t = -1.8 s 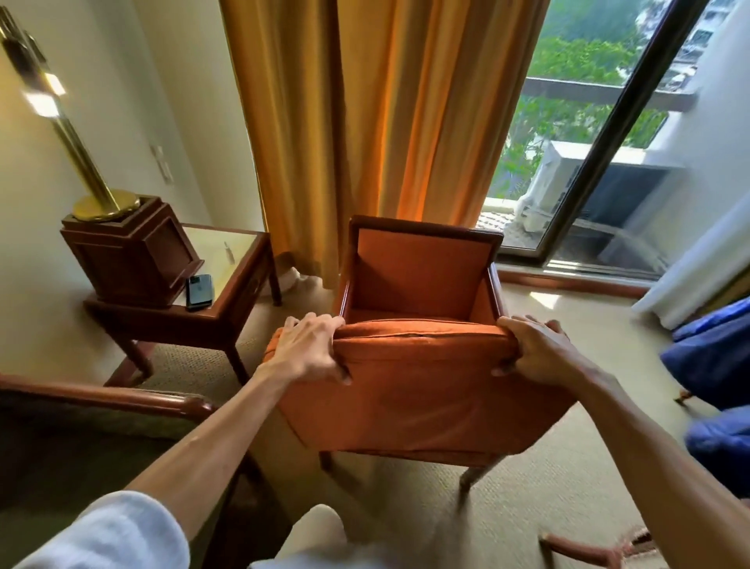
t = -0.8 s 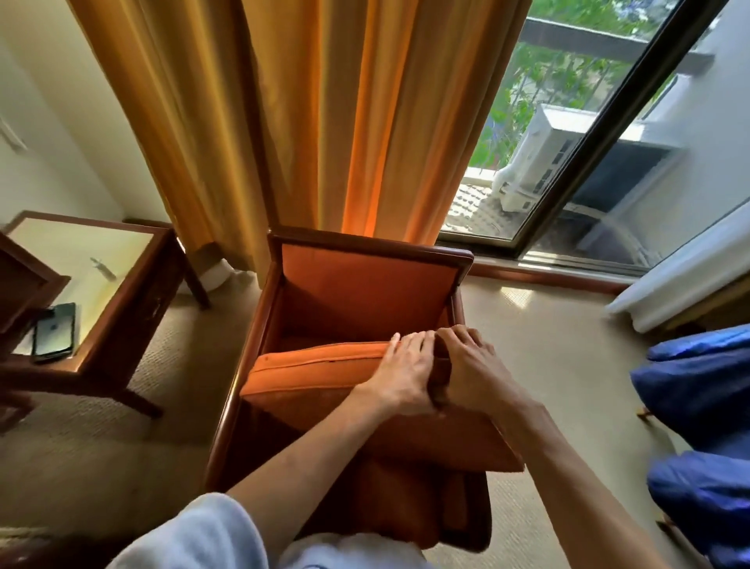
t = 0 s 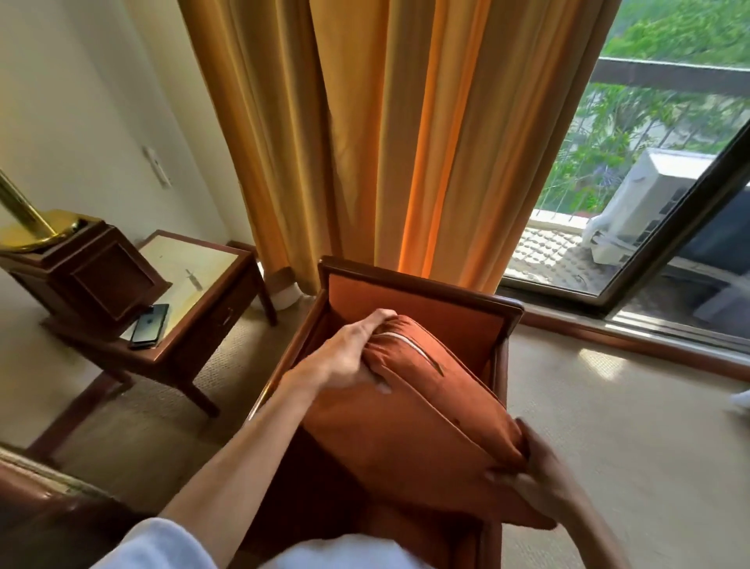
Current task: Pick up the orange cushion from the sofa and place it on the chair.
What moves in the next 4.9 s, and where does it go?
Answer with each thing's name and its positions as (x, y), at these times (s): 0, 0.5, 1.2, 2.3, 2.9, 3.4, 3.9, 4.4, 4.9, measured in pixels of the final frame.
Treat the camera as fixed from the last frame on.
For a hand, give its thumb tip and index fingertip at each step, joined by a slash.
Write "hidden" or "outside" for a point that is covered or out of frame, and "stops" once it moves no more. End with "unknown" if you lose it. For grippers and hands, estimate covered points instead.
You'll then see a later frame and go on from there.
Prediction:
orange cushion: (416, 428) (368, 416) (377, 413) (292, 380) (363, 421) (371, 430) (391, 347) (404, 325) (406, 323)
left hand: (389, 397)/(395, 315) (368, 417)/(393, 342) (462, 465)/(504, 397) (246, 354)/(252, 283) (274, 385)/(304, 341) (316, 420)/(331, 371) (340, 333)/(346, 298) (367, 320)/(369, 284) (370, 317)/(370, 281)
right hand: (485, 484)/(500, 430) (393, 424)/(412, 373) (458, 466)/(500, 386) (389, 382)/(386, 379) (402, 433)/(390, 419) (423, 476)/(427, 431) (436, 361)/(443, 331) (439, 341)/(449, 304) (439, 338)/(449, 303)

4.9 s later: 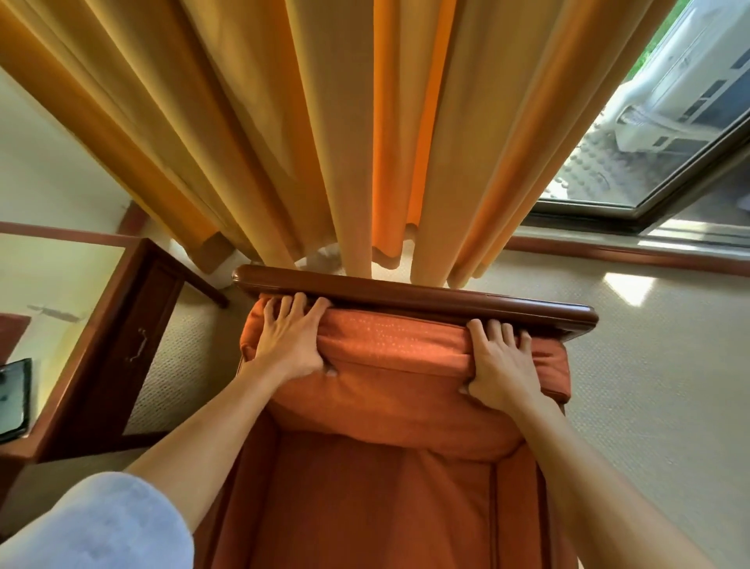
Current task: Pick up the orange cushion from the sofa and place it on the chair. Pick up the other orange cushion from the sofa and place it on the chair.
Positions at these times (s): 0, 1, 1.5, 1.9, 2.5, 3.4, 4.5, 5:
orange cushion: (402, 378) (369, 430) (369, 430) (369, 430) (369, 430) hidden hidden hidden
left hand: (339, 374)/(329, 302) (307, 464)/(259, 378) outside unknown
right hand: (460, 390)/(470, 324) (393, 485)/(467, 390) outside unknown

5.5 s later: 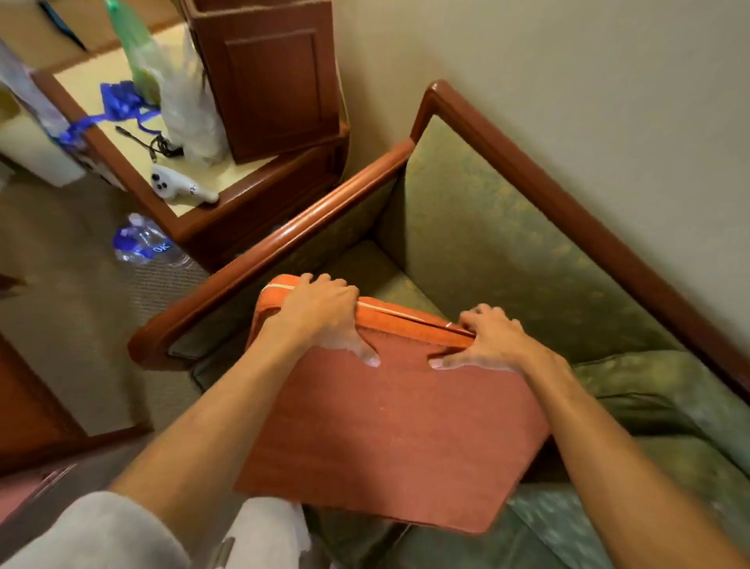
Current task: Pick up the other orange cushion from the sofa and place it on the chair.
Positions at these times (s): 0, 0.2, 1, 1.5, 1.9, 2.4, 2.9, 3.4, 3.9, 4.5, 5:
orange cushion: (393, 411) (441, 468) (407, 557) outside outside outside outside outside (457, 520) outside hidden
left hand: (383, 363)/(354, 308) (393, 475)/(381, 355) outside/(350, 434) outside outside/(622, 533) (393, 531)/(478, 332) outside outside/(553, 507) (404, 564)/(479, 444) outside unknown
right hand: (429, 364)/(464, 344) (471, 500)/(512, 418) outside/(562, 559) outside outside outside outside outside/(586, 546) outside/(591, 549) outside unknown

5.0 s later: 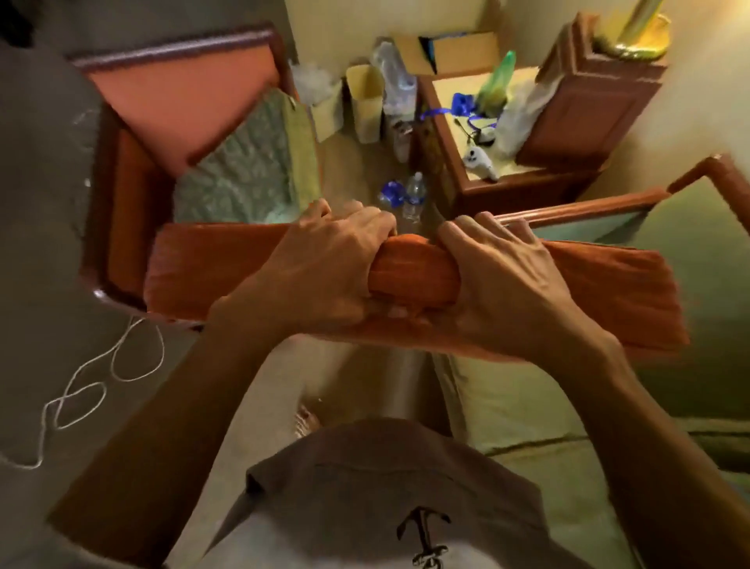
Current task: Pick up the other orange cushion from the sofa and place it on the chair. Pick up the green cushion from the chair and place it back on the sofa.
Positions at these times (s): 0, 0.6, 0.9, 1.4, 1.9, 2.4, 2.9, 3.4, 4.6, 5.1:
orange cushion: (412, 291) (14, 143) outside outside (194, 98) (194, 95) (186, 99) (186, 99) (186, 99) hidden
green patterned cushion: (248, 170) (248, 170) (248, 170) (248, 170) (248, 170) (248, 170) (233, 161) (242, 182) (173, 249) (295, 493)
left hand: (420, 308)/(388, 249) outside outside outside (169, 73)/(158, 56) (132, 94)/(129, 54) (172, 111)/(181, 109) (182, 150)/(204, 124) (34, 191)/(109, 156) (119, 541)/(227, 471)
right hand: (397, 321)/(437, 260) outside outside outside (169, 76)/(183, 53) (190, 65)/(180, 43) (201, 129)/(229, 129) (201, 145)/(228, 137) (46, 228)/(108, 189) outside

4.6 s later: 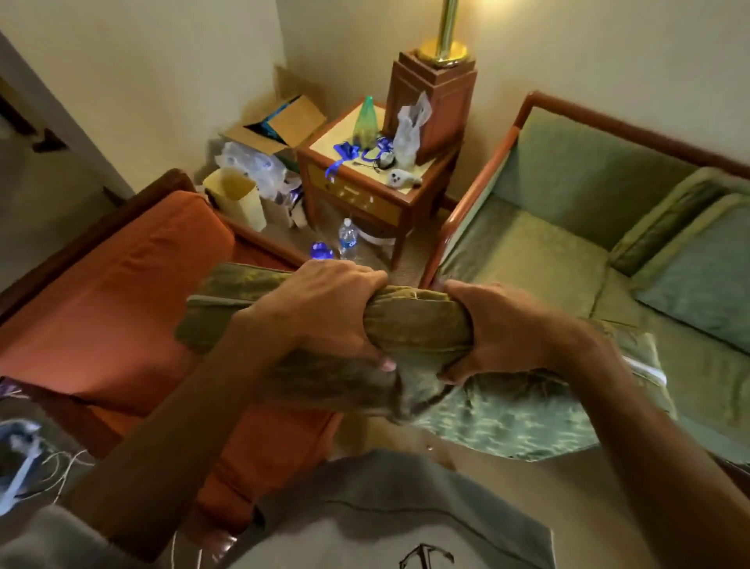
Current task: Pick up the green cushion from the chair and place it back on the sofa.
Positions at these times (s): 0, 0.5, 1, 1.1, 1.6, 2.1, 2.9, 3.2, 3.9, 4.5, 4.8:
green patterned cushion: (422, 358) (607, 392) (694, 379) (694, 368) (651, 315) (650, 314) outside (735, 276) (702, 258) outside outside
left hand: (403, 368)/(383, 304) outside outside outside (738, 284)/(729, 249) (702, 273)/(702, 231) outside outside outside outside (683, 273)/(721, 251)
right hand: (442, 385)/(439, 318) outside outside outside outside outside outside outside outside outside outside

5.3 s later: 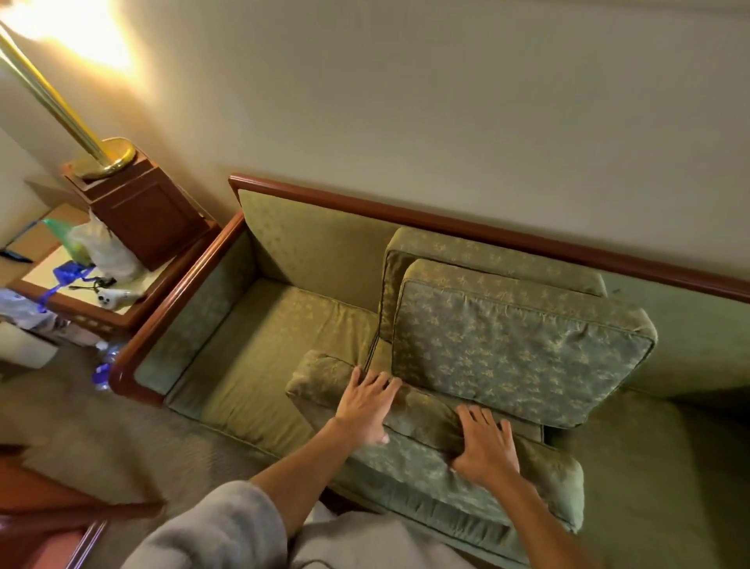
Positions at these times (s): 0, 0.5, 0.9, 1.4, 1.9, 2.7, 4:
green patterned cushion: (431, 443) (398, 392) (335, 293) (333, 292) (323, 282) (285, 271) (285, 271)
green patterned cushion: (516, 346) (516, 346) (516, 346) (516, 346) (516, 346) (507, 339) (601, 386)
left hand: (387, 445)/(398, 378) (308, 334)/(310, 320) (240, 195)/(255, 194) (284, 239)/(280, 200) (278, 229)/(278, 198) (475, 317)/(478, 266) (620, 387)/(603, 325)
right hand: (450, 459)/(458, 404) (363, 350)/(364, 336) (293, 236)/(305, 217) (341, 246)/(340, 217) (332, 241)/(344, 213) (545, 327)/(573, 280) (709, 402)/(714, 361)

